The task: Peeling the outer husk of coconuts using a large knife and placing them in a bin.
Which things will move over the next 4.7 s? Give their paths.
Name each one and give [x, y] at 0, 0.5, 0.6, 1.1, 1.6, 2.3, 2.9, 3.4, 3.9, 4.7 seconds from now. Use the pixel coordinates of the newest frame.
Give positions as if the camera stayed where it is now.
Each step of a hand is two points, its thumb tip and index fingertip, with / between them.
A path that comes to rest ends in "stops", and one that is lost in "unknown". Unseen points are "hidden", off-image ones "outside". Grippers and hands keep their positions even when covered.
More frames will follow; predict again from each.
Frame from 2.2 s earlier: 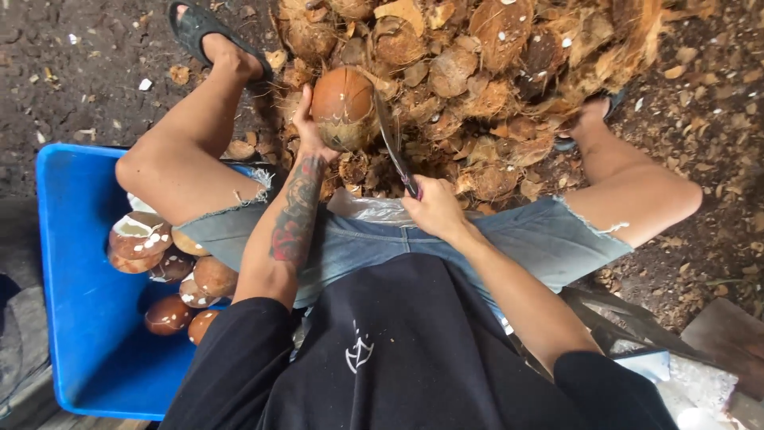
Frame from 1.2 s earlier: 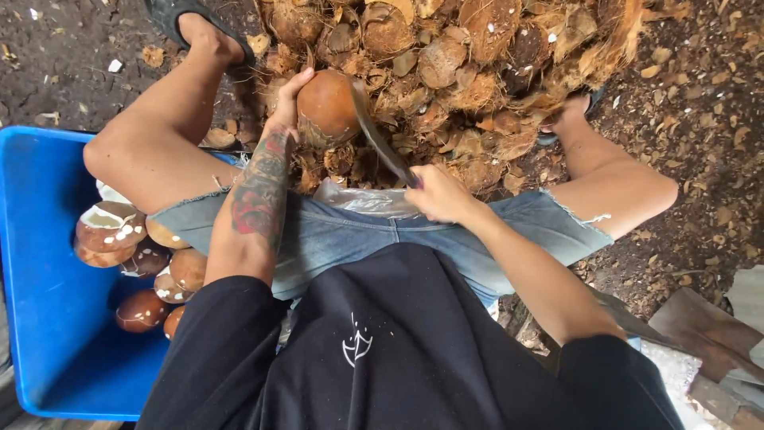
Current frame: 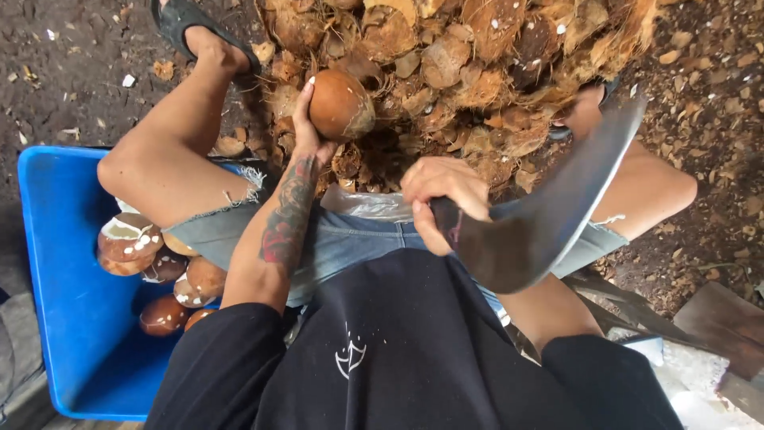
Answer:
smooth brown shelled coconut: [340, 106] [335, 103] [335, 101] [332, 108] [323, 101] [330, 102] [329, 107] [335, 109] [331, 104] [322, 96]
large curved knife: [543, 221] [461, 108] [521, 205] [431, 99] [413, 155] [421, 126] [397, 146] [405, 153] [447, 153] [411, 147]
left hand: [309, 83]/[328, 84] [300, 85]/[317, 74] [301, 86]/[317, 79] [282, 82]/[328, 75] [281, 82]/[320, 76] [286, 82]/[331, 74] [283, 83]/[327, 74] [297, 83]/[332, 80] [290, 88]/[320, 81] [273, 85]/[317, 71]
right hand: [409, 196]/[418, 211] [409, 181]/[413, 185] [407, 191]/[411, 196] [413, 184]/[410, 177] [410, 190]/[410, 194] [417, 172]/[415, 174] [407, 185]/[406, 187] [411, 191]/[416, 199] [404, 189]/[408, 196] [412, 193]/[415, 200]

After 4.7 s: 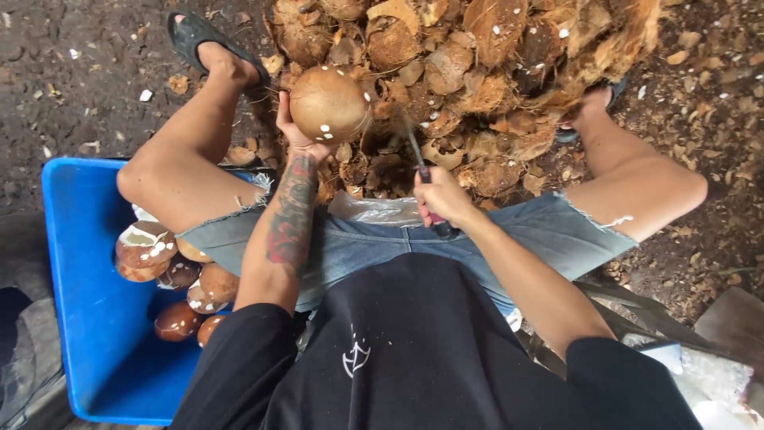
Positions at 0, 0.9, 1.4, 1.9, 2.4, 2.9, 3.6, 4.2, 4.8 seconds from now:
smooth brown shelled coconut: [330, 105] [349, 116] [350, 114] [346, 105] [352, 108] [351, 115] [357, 123] stops
large curved knife: [417, 153] [417, 102] [407, 123] [388, 146] [372, 144] [424, 88] [384, 144] [418, 142] [410, 125]
left hand: [282, 96]/[325, 81] [309, 85]/[344, 84] [303, 85]/[348, 83] [304, 85]/[344, 85] [320, 88]/[342, 84] [324, 92]/[346, 91] [332, 99]/[352, 100] [326, 96]/[347, 87] [326, 87]/[355, 88]
right hand: [418, 198]/[421, 205] [410, 164]/[414, 165] [410, 178]/[417, 176] [405, 183]/[408, 171] [413, 176]/[413, 165] [425, 148]/[429, 133] [408, 184]/[407, 169] [416, 177]/[415, 179] [419, 168]/[421, 168]

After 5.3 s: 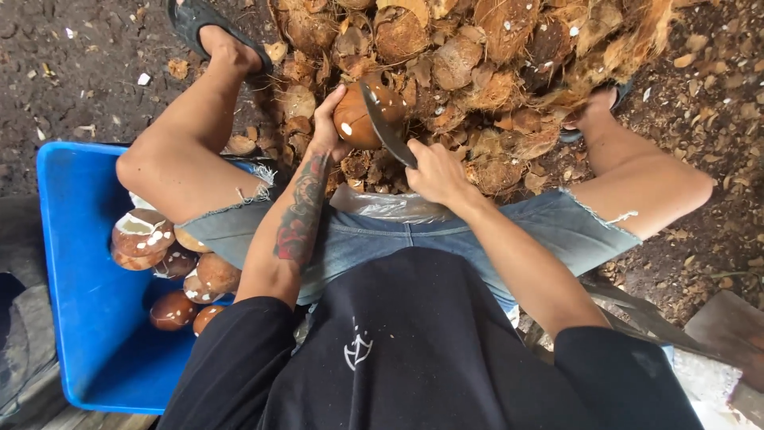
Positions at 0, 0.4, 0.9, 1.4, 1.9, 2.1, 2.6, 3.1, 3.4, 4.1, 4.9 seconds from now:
smooth brown shelled coconut: [368, 116] [362, 112] [365, 113] [360, 110] [362, 115] [361, 110] [357, 110] [362, 114] [360, 108] [358, 105] [267, 162]
large curved knife: [386, 129] [420, 118] [392, 127] [416, 121] [418, 122] [380, 126] [390, 109] [385, 121] [434, 112] [470, 1] [462, 30]
left hand: [345, 82]/[366, 86] [335, 81]/[359, 77] [341, 83]/[358, 82] [318, 79]/[349, 73] [328, 80]/[351, 78] [333, 78]/[355, 81] [322, 80]/[350, 78] [333, 82]/[355, 80] [321, 78]/[352, 76] [328, 83]/[346, 80] unknown
right hand: [408, 177]/[410, 167] [422, 160]/[422, 159] [408, 171]/[410, 166] [425, 158]/[424, 158] [426, 159]/[426, 158] [405, 166]/[404, 156] [410, 162]/[408, 148] [408, 166]/[407, 154] [432, 153]/[432, 154] [458, 52]/[469, 31] [169, 126]/[179, 69]

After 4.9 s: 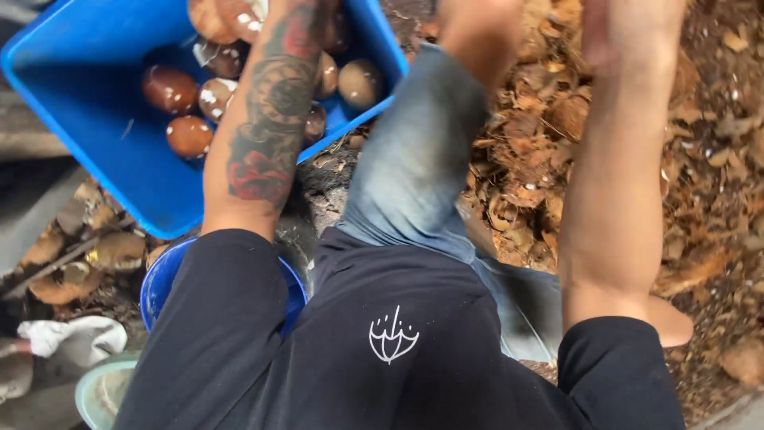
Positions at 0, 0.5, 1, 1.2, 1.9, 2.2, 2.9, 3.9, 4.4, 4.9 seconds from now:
smooth brown shelled coconut: [408, 91] [334, 61] [334, 49] [330, 49] hidden hidden hidden hidden hidden hidden
large curved knife: [657, 167] [703, 185] stops
hairy fibrous coconut: hidden hidden hidden hidden hidden hidden hidden [580, 186] [557, 188] [560, 194]
tuft of coconut husk fiber: hidden hidden hidden hidden hidden hidden hidden [648, 170] [620, 195] [627, 208]
right hand: [461, 3]/outside [309, 56]/[353, 29] [349, 56]/[354, 67] [346, 57]/[349, 64] unknown

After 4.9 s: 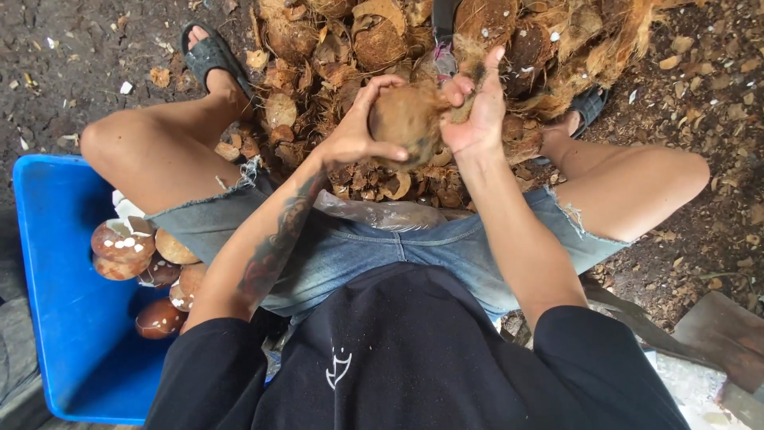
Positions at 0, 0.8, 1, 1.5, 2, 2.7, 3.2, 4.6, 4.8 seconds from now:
large curved knife: [443, 30] [443, 30] [443, 30] [443, 30] [443, 30] [446, 11] [440, 47] [379, 144] [365, 148]
hairy fibrous coconut: [405, 123] [394, 140] [396, 132] [400, 164] [330, 114] [331, 100] [331, 91] [333, 98] [331, 102]
tuft of coconut husk fiber: [467, 72] [476, 49] [446, 57] [569, 37] hidden hidden hidden hidden hidden
left hand: [406, 162]/[402, 86] [384, 151]/[403, 104] [388, 122]/[383, 82] [391, 159]/[417, 127] [286, 78]/[329, 70] [287, 74]/[329, 72] [279, 61]/[333, 51] [297, 83]/[319, 71] [300, 82]/[326, 74]
right hand: [496, 51]/[469, 68] [442, 82]/[436, 89] [458, 81]/[454, 75] [615, 36]/[621, 39] outside [434, 69]/[456, 43] [441, 103]/[451, 101] [399, 228]/[400, 226] [399, 191]/[400, 198]

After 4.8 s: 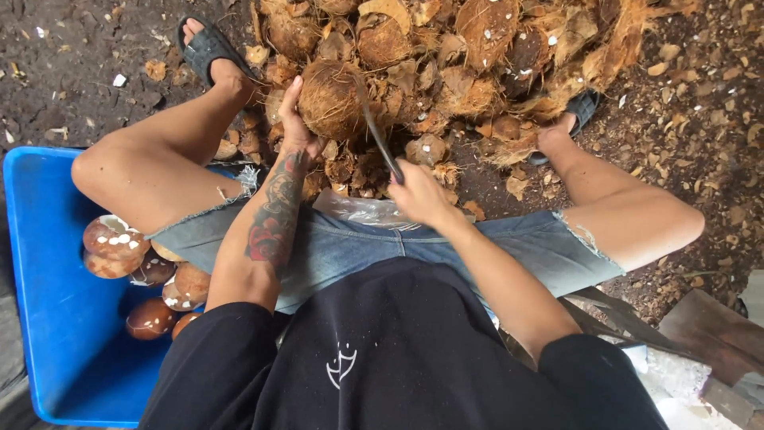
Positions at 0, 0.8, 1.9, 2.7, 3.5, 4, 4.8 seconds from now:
large curved knife: [380, 141] [401, 163] [406, 163] [432, 121] [422, 121] [501, 160] [397, 144]
left hand: [304, 78]/[328, 72] [298, 78]/[298, 69] [280, 81]/[304, 71] [298, 84]/[322, 76] [300, 82]/[329, 79] [305, 83]/[328, 84] [291, 80]/[323, 73]
right hand: [399, 189]/[401, 196] [396, 194]/[392, 187] [399, 196]/[398, 198] [404, 209]/[412, 217] [404, 193]/[413, 196] [416, 190]/[427, 191] [396, 192]/[398, 194]

